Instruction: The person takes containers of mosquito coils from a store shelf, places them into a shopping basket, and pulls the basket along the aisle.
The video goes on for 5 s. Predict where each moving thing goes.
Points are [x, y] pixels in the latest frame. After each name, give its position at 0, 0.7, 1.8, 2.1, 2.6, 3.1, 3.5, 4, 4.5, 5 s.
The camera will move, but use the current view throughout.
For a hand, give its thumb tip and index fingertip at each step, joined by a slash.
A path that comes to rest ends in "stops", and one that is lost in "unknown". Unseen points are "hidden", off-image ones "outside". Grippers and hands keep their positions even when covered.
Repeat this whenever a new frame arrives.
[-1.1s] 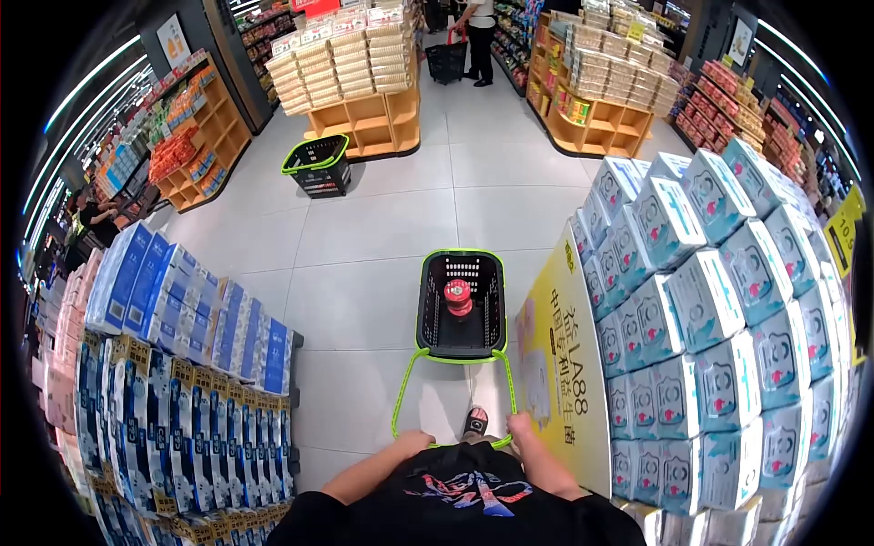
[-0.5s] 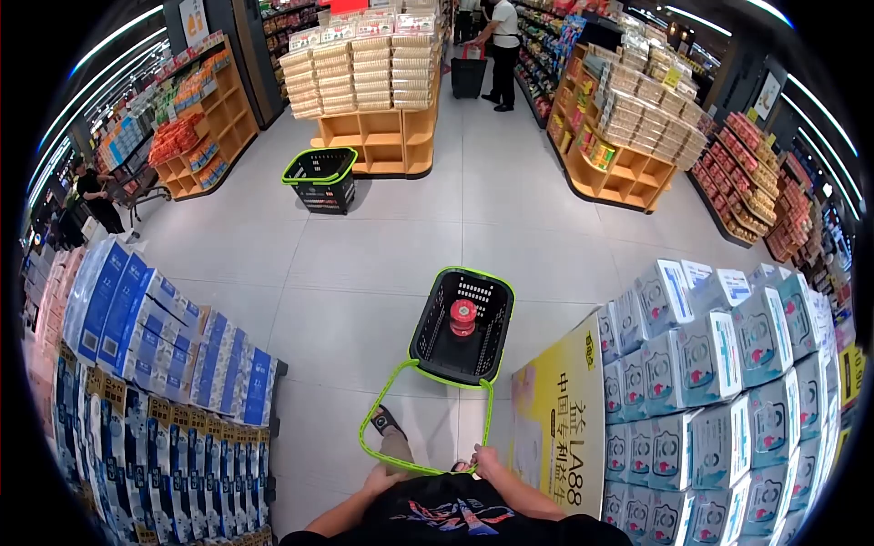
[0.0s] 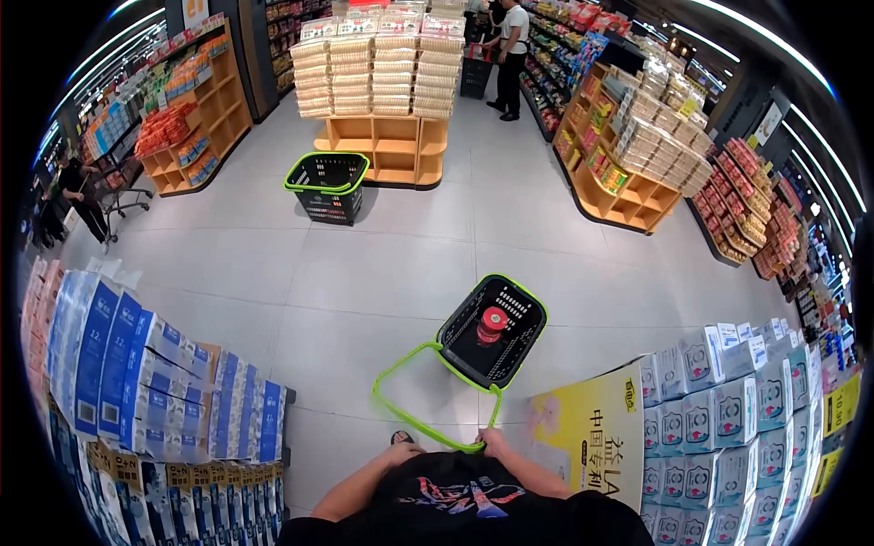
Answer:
black shopping basket with green handle: [490, 333] [517, 292] [536, 253] [543, 245] [552, 236] [575, 247] [606, 247] [621, 249] [635, 236] [644, 241]
left hand: [421, 455]/[423, 455] [396, 391]/[399, 397] [433, 286]/[430, 289] [436, 262]/[433, 267] [449, 235]/[447, 242] [486, 203]/[485, 213] [539, 208]/[535, 214] [548, 214]/[545, 218] [578, 203]/[575, 205] [589, 207]/[588, 209]
right hand: [478, 429]/[478, 431] [476, 376]/[474, 377] [482, 307]/[477, 311] [491, 289]/[487, 295] [499, 273]/[497, 275] [519, 287]/[518, 291] [549, 276]/[548, 276] [570, 272]/[568, 274] [597, 263]/[595, 265] [607, 266]/[604, 268]

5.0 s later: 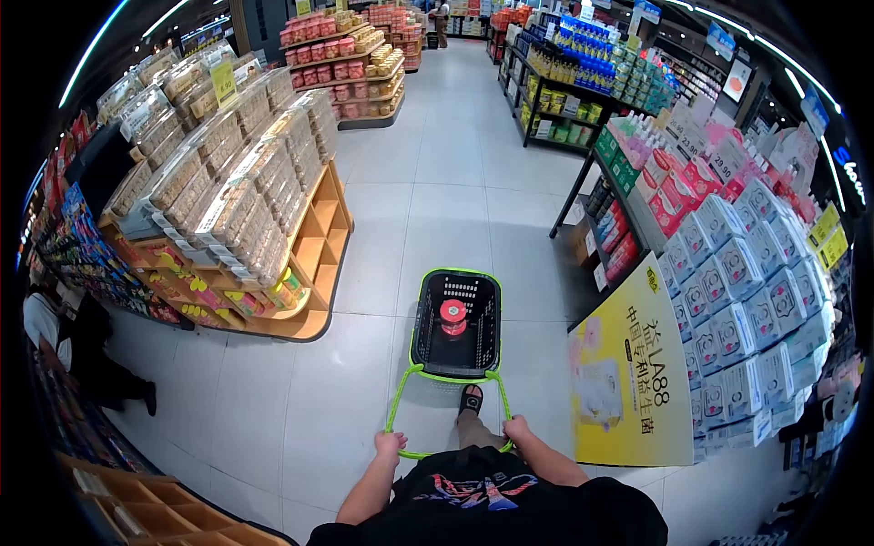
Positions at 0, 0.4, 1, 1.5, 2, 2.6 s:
black shopping basket with green handle: [457, 326] [470, 274] [476, 246] [466, 210] [466, 188] [483, 157]
left hand: [393, 432]/[394, 430] [410, 375]/[407, 373] [420, 346]/[418, 345] [413, 282]/[412, 283] [409, 247]/[409, 250] [434, 198]/[432, 203]
right hand: [504, 422]/[505, 424] [509, 363]/[510, 365] [516, 337]/[517, 336] [499, 285]/[501, 289] [493, 255]/[493, 258] [503, 212]/[503, 214]

